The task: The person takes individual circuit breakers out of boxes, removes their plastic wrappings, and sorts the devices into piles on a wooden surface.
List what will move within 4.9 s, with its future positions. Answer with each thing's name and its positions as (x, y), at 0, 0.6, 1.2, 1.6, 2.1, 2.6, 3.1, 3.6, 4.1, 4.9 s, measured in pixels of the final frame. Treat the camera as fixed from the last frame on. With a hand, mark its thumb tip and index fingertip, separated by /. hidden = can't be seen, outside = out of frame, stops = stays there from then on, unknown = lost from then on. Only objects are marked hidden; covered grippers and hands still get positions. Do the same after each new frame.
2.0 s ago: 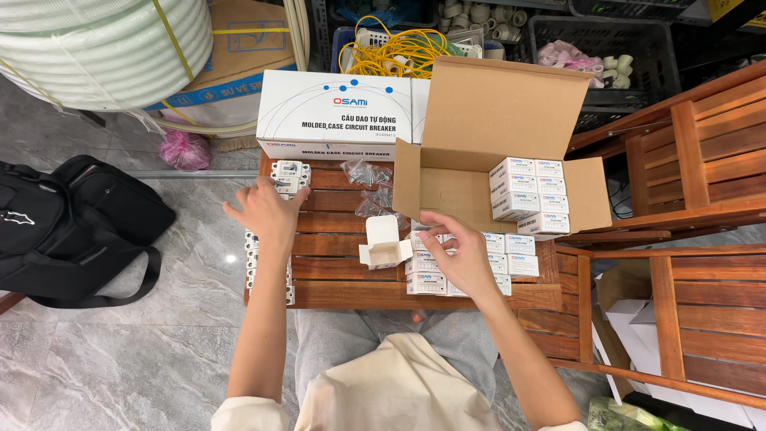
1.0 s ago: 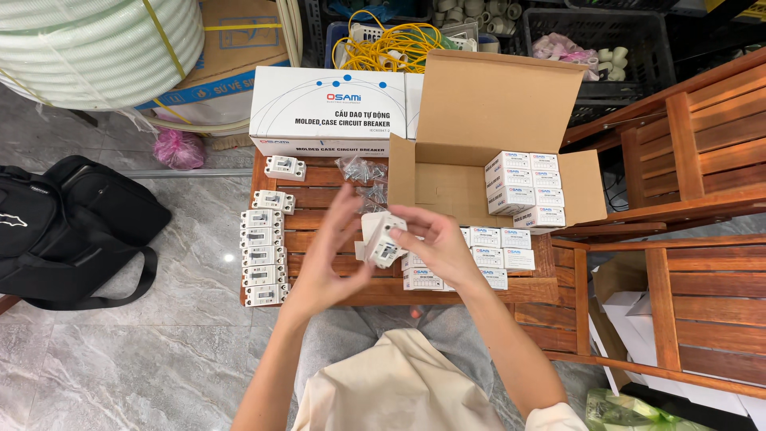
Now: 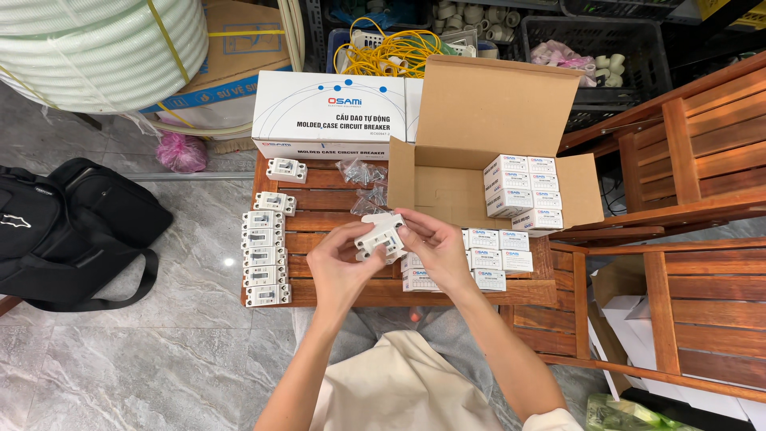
small white OSAMI box: (379, 227) (376, 246) (372, 248) (374, 248) (369, 249) (373, 249) (370, 251) (369, 256) stops
left hand: (387, 248)/(372, 227) (387, 272)/(371, 231) (380, 269)/(366, 233) (379, 269)/(365, 233) (378, 269)/(363, 235) (375, 268)/(360, 251) (372, 266)/(371, 256) (374, 267)/(370, 257) (373, 268)/(379, 264) (368, 269)/(364, 257)
right hand: (399, 230)/(397, 210) (403, 235)/(410, 215) (390, 250)/(405, 228) (376, 252)/(394, 233) (375, 254)/(385, 246) (401, 248)/(397, 235) (387, 255)/(390, 226) (388, 254)/(386, 247) (390, 251)/(384, 250) (392, 255)/(386, 257)

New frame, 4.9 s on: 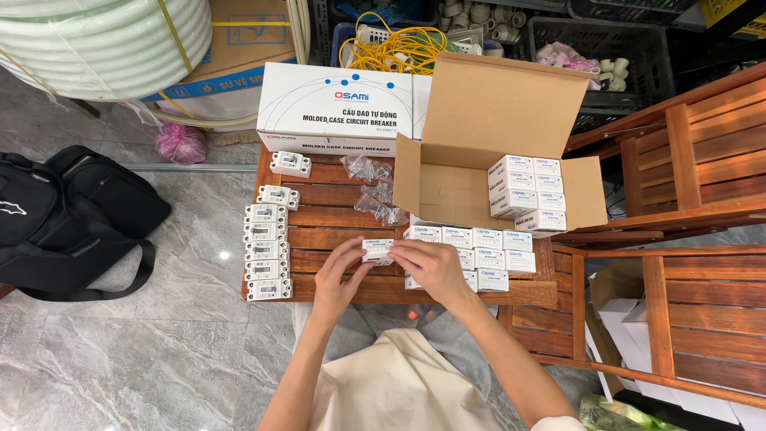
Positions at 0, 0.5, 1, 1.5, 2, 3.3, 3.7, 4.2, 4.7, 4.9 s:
small white OSAMI box: (378, 251) (377, 252) (378, 253) (378, 252) (378, 251) (541, 299) (521, 279) stops
right hand: (395, 250)/(389, 252) (392, 257)/(388, 257) (393, 258)/(389, 258) (395, 259)/(391, 260) (391, 261)/(391, 261) (555, 316)/(547, 287) (528, 298)/(529, 263) (515, 251)/(523, 239) (441, 216)/(447, 227) (438, 215)/(445, 225)

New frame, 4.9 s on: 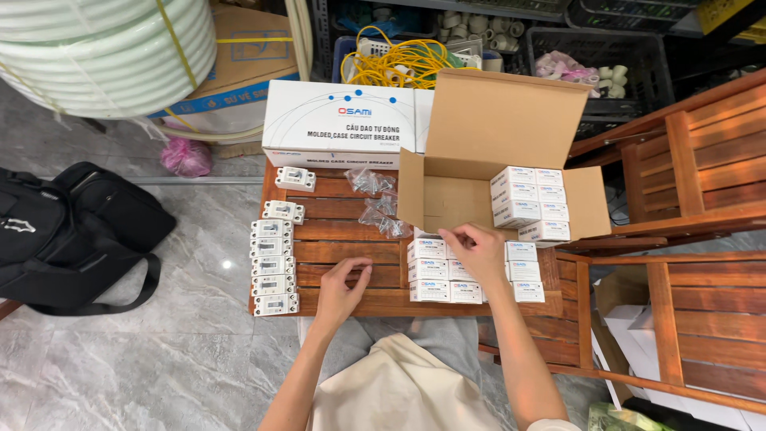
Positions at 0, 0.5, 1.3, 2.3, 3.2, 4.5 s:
small white OSAMI box: (518, 213) (522, 212) (519, 212) (422, 241) (388, 266) (381, 267)
left hand: (367, 270)/(371, 264) (370, 268)/(373, 262) (368, 266)/(371, 258) (420, 252)/(420, 219) (381, 290)/(381, 237) (389, 280)/(379, 244)
right hand: (443, 229)/(450, 239) (509, 209)/(534, 198) (500, 220)/(529, 202) (419, 267)/(435, 211) (388, 284)/(390, 240) (407, 264)/(401, 251)

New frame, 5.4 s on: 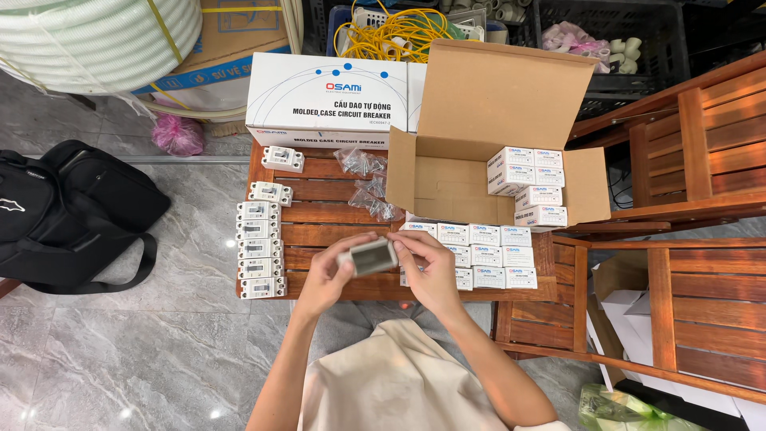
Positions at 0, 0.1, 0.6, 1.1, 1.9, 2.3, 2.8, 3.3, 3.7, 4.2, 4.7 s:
small white OSAMI box: (370, 256) (368, 258) (376, 246) (371, 236) (380, 244) stops
white circuit breaker: (283, 159) (283, 159) (283, 159) (283, 159) (285, 156) (286, 156) (373, 211) (376, 220) (387, 216) (395, 231) (393, 239)
left hand: (356, 260)/(374, 239) (381, 294)/(372, 237) (382, 265)/(377, 232) (375, 265)/(361, 224) (304, 171)/(265, 148) (308, 170)/(267, 150) (393, 240)/(357, 183) (369, 227)/(356, 208) (395, 258)/(348, 193) (382, 265)/(365, 228) (379, 262)/(367, 239)
right hand: (399, 244)/(391, 233) (396, 243)/(388, 234) (406, 236)/(404, 216) (401, 243)/(405, 220) (410, 241)/(417, 220) (405, 231)/(411, 211) (392, 220)/(392, 200) (393, 229)/(390, 207) (408, 220)/(406, 198) (420, 224)/(413, 213) (404, 230)/(404, 216)

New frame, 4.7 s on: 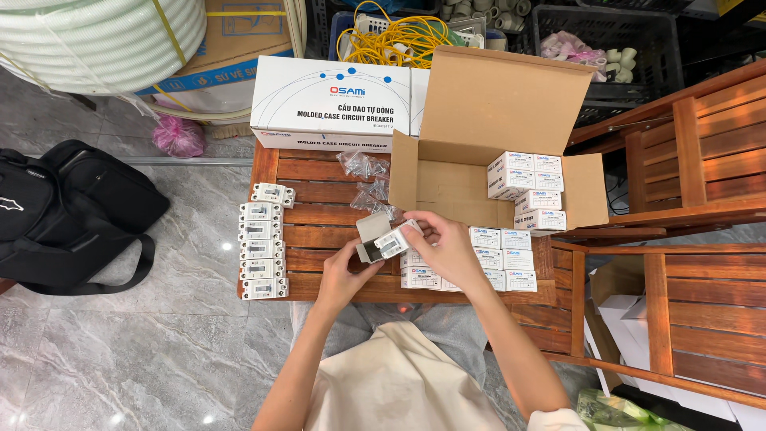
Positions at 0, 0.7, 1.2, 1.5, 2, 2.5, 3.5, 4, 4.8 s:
small clear bag of screws: (365, 202) (365, 202) (365, 202) (365, 202) (366, 203) (376, 222) (382, 241) (379, 248) (365, 250)
left hand: (380, 264)/(369, 241) (378, 266)/(370, 242) (381, 267)/(373, 238) (333, 231)/(333, 218) (355, 204)/(352, 204) (366, 209)/(367, 204) (378, 247)/(384, 232) (373, 248)/(372, 239) (359, 255)/(357, 247)
right hand: (407, 232)/(407, 218) (381, 248)/(391, 230) (387, 249)/(403, 237) (407, 237)/(417, 230) (407, 226)/(412, 220) (391, 239)/(392, 209) (390, 251)/(388, 235) (383, 257)/(381, 238) (374, 252)/(369, 250)

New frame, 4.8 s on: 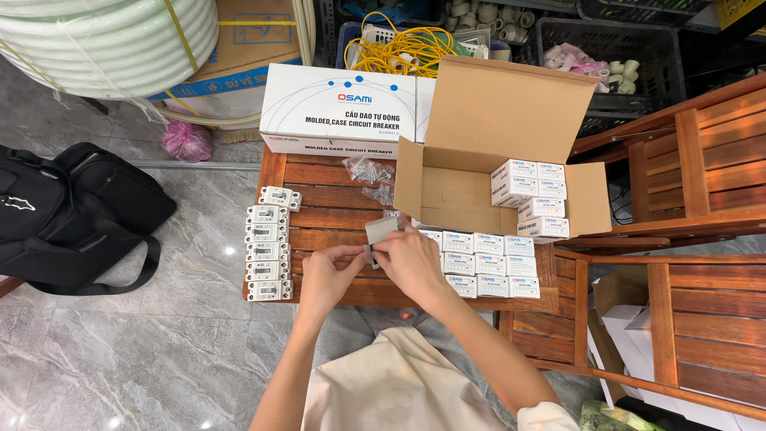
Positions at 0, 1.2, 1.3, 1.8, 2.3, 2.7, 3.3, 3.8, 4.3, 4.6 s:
left hand: (366, 258)/(363, 250) (378, 252)/(366, 249) (378, 251)/(367, 248) (377, 253)/(365, 251) (363, 257)/(356, 247) (364, 258)/(356, 254) (362, 252)/(356, 252) (359, 255)/(364, 253) (375, 263)/(364, 249) (388, 258)/(375, 237)
right hand: (380, 255)/(375, 253) (383, 253)/(376, 249) (389, 255)/(379, 236) (380, 231)/(379, 224) (385, 256)/(378, 252) (383, 260)/(378, 259) (383, 258)/(381, 260) (380, 262)/(381, 261) (422, 231)/(412, 221) (438, 224)/(429, 217)

